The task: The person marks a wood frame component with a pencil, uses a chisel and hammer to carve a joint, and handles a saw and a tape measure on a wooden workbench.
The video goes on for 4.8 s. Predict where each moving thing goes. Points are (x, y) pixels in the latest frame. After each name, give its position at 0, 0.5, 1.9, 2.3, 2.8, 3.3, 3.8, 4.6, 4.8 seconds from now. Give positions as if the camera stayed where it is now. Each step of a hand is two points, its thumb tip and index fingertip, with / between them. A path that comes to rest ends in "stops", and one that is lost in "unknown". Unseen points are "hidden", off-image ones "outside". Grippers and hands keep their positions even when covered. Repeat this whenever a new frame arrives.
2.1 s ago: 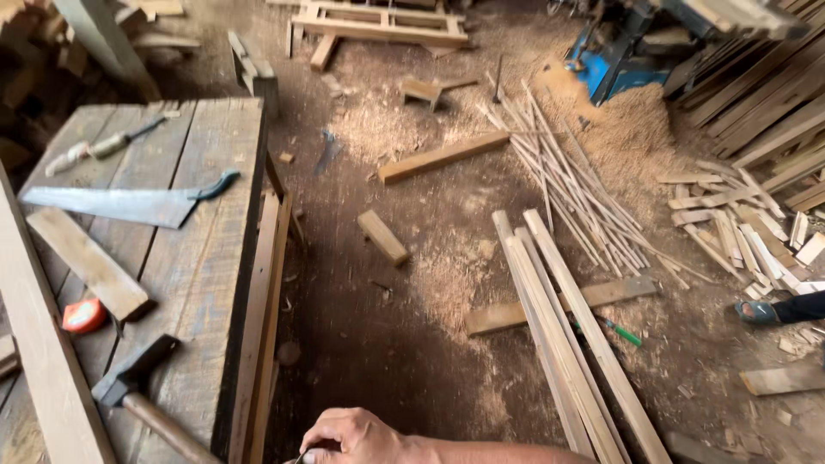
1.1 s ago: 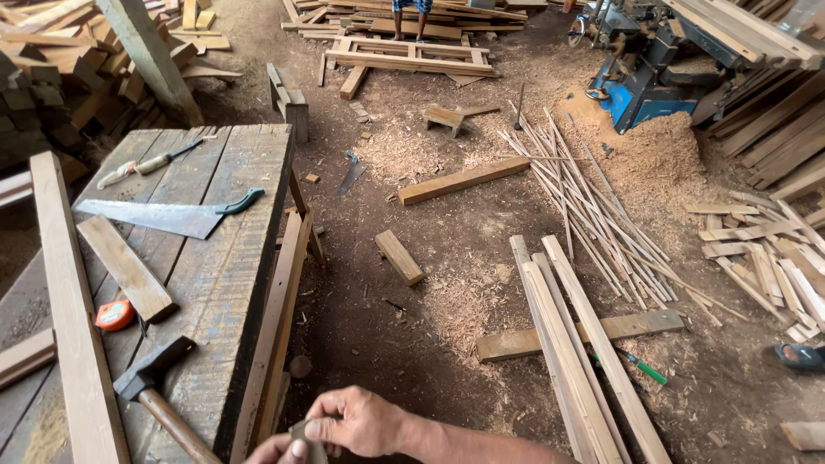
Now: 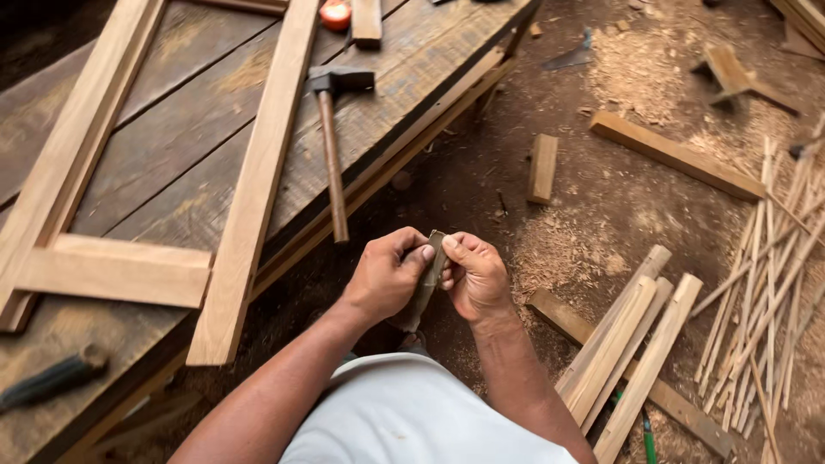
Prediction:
short dark pencil: hidden hidden (159, 331) (172, 352) (183, 313) (192, 374) (225, 290) (233, 287) (232, 283)
flat metal knife blade: (423, 281) (342, 300) (110, 430) outside outside stops
left hand: (431, 251)/(430, 256) (317, 264)/(322, 275) (59, 401)/(52, 410) (120, 278)/(132, 272) (102, 354)/(125, 322) (166, 365)/(174, 358) (182, 284)/(172, 241) stops
right hand: (453, 235)/(446, 248) (321, 270)/(325, 261) (156, 345)/(161, 358) (168, 355)/(167, 349) (186, 320)/(185, 315) (202, 373)/(211, 364) (222, 289)/(231, 286) (230, 287)/(243, 283) (224, 283)/(238, 284)

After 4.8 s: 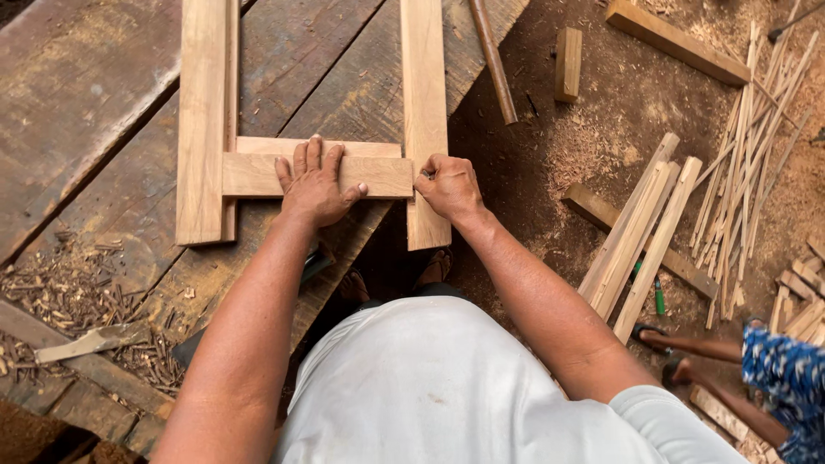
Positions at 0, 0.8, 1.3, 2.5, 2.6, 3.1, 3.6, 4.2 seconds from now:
short dark pencil: (423, 178) (424, 210) (431, 190) (418, 186) (422, 185) (418, 189) (423, 190) hidden
right hand: (416, 178)/(428, 178) (426, 202)/(430, 202) (432, 187)/(432, 187) (419, 183)/(420, 185) (421, 181)/(423, 182) (427, 183)/(426, 183) (424, 190)/(428, 186) (413, 182)/(415, 186)

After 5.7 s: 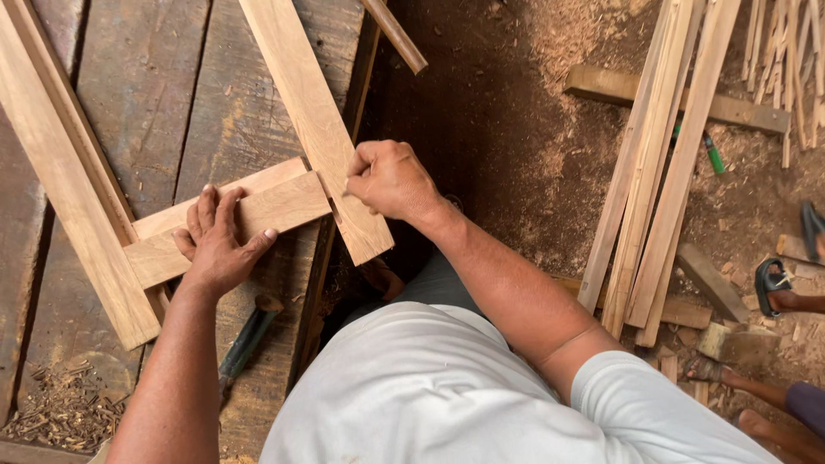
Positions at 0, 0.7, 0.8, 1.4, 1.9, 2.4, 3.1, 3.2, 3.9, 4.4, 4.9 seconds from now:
short dark pencil: (351, 188) hidden hidden hidden (344, 195) (388, 221) (392, 208) (392, 208) (475, 156) (467, 38) outside
left hand: (276, 238)/(242, 194) (275, 236)/(239, 191) (276, 234)/(239, 190) (283, 235)/(244, 189) (284, 233)/(247, 187) (280, 233)/(239, 189) (281, 228)/(229, 194) (281, 225)/(228, 191) (251, 204)/(224, 185) (253, 199)/(223, 182) (285, 141)/(253, 145)
right hand: (352, 185)/(353, 187) (345, 190)/(346, 194) (345, 186)/(347, 188) (342, 200)/(346, 199) (337, 194)/(339, 193) (388, 216)/(392, 215) (392, 199)/(382, 199) (391, 200)/(381, 203) (476, 150)/(468, 154) (471, 33)/(464, 38) outside

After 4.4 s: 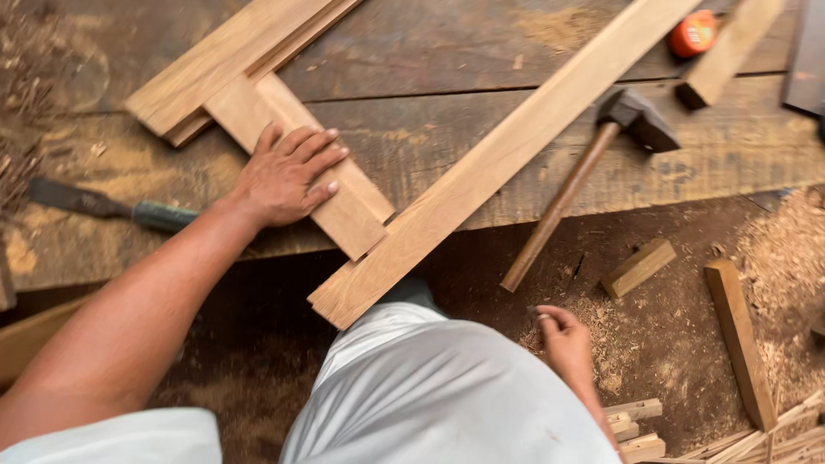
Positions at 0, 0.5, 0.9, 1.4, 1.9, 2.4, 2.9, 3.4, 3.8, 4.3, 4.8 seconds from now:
hammer with wooden handle: (593, 157) (593, 157) (593, 157) (593, 157) (593, 157) (593, 159) (629, 136) (746, 179) (722, 219) (710, 235) (703, 237)
green-handled chisel: (129, 210) (129, 210) (129, 210) (129, 210) (129, 210) (111, 219) (38, 441) (351, 281) (345, 244) (369, 223) (401, 216)
short dark pencil: (539, 316) (569, 247) (578, 240) (568, 241) hidden hidden hidden (618, 180) (618, 180) hidden hidden
left hand: (335, 191)/(340, 155) (401, 212)/(386, 180) (475, 229)/(456, 182) (469, 216)/(442, 178) (397, 258)/(386, 228) (203, 226)/(201, 200) (173, 295)/(109, 304) (335, 201)/(323, 189) (386, 190)/(344, 160) (384, 163)/(370, 176) (403, 172)/(374, 162)
right hand: (544, 321)/(538, 313) (573, 248)/(570, 248) (581, 243)/(577, 240) (574, 246)/(571, 238) (602, 183)/(617, 171) (581, 169)/(583, 171) (584, 167)/(590, 160) (635, 214)/(644, 210) (606, 245)/(616, 238) (594, 263)/(606, 257) (592, 264)/(603, 260)

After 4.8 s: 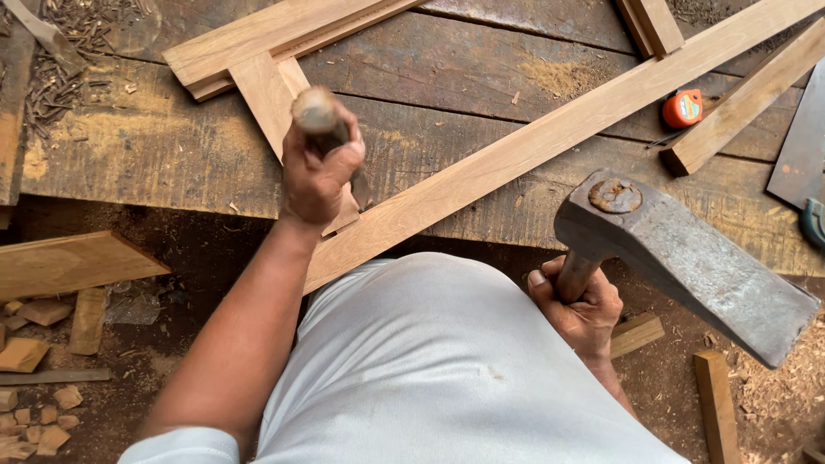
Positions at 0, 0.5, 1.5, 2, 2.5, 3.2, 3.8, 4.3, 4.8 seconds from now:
hammer with wooden handle: (619, 245) (617, 214) (597, 190) (524, 146) (342, 89) (320, 15) (326, 92) (402, 45) (445, 100)
green-handled chisel: (335, 144) (330, 132) (324, 132) (318, 129) (298, 129) (307, 129) (306, 136) (280, 101) (307, 125)
left hand: (368, 133)/(347, 122) (353, 102)/(340, 118) (361, 112)/(352, 121) (362, 113)/(353, 126) (370, 139)/(360, 127) (374, 132)/(361, 136) (374, 134)/(364, 117) (342, 106)/(329, 108) (350, 119)/(339, 134)
right hand: (537, 274)/(548, 272) (537, 267)/(545, 262) (533, 259)/(539, 256) (518, 223)/(527, 213) (443, 167)/(461, 148) (456, 142)/(467, 128) (457, 163)/(460, 142) (477, 166)/(486, 169) (479, 198)/(491, 206)

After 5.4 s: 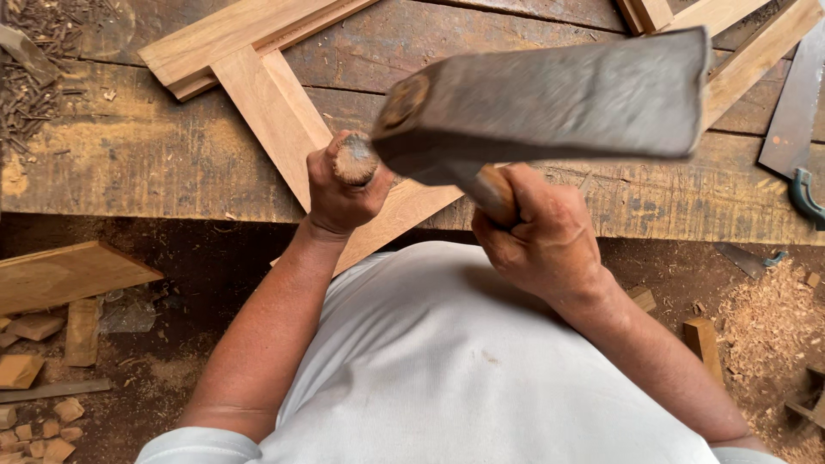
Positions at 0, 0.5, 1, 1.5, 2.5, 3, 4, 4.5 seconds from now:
hammer with wooden handle: (483, 148) (475, 156) (478, 150) (475, 144) (393, 111) (400, 68) (414, 74) (427, 55)
green-handled chisel: (355, 174) (335, 155) (335, 146) (343, 129) (336, 149) (338, 136) (340, 140) (340, 132)
left hand: (390, 159)/(371, 141) (372, 144)/(359, 134) (364, 134)/(358, 134) (362, 105)/(361, 109) (367, 125)/(364, 129) (365, 124)/(357, 126) (369, 124)/(360, 124) (372, 117)/(364, 116)
right hand: (488, 207)/(488, 196) (483, 215)/(483, 195) (487, 205)/(493, 198) (482, 204)/(493, 203) (457, 156)/(463, 138) (460, 127)/(468, 120) (473, 133)/(478, 126) (478, 130)/(479, 126)

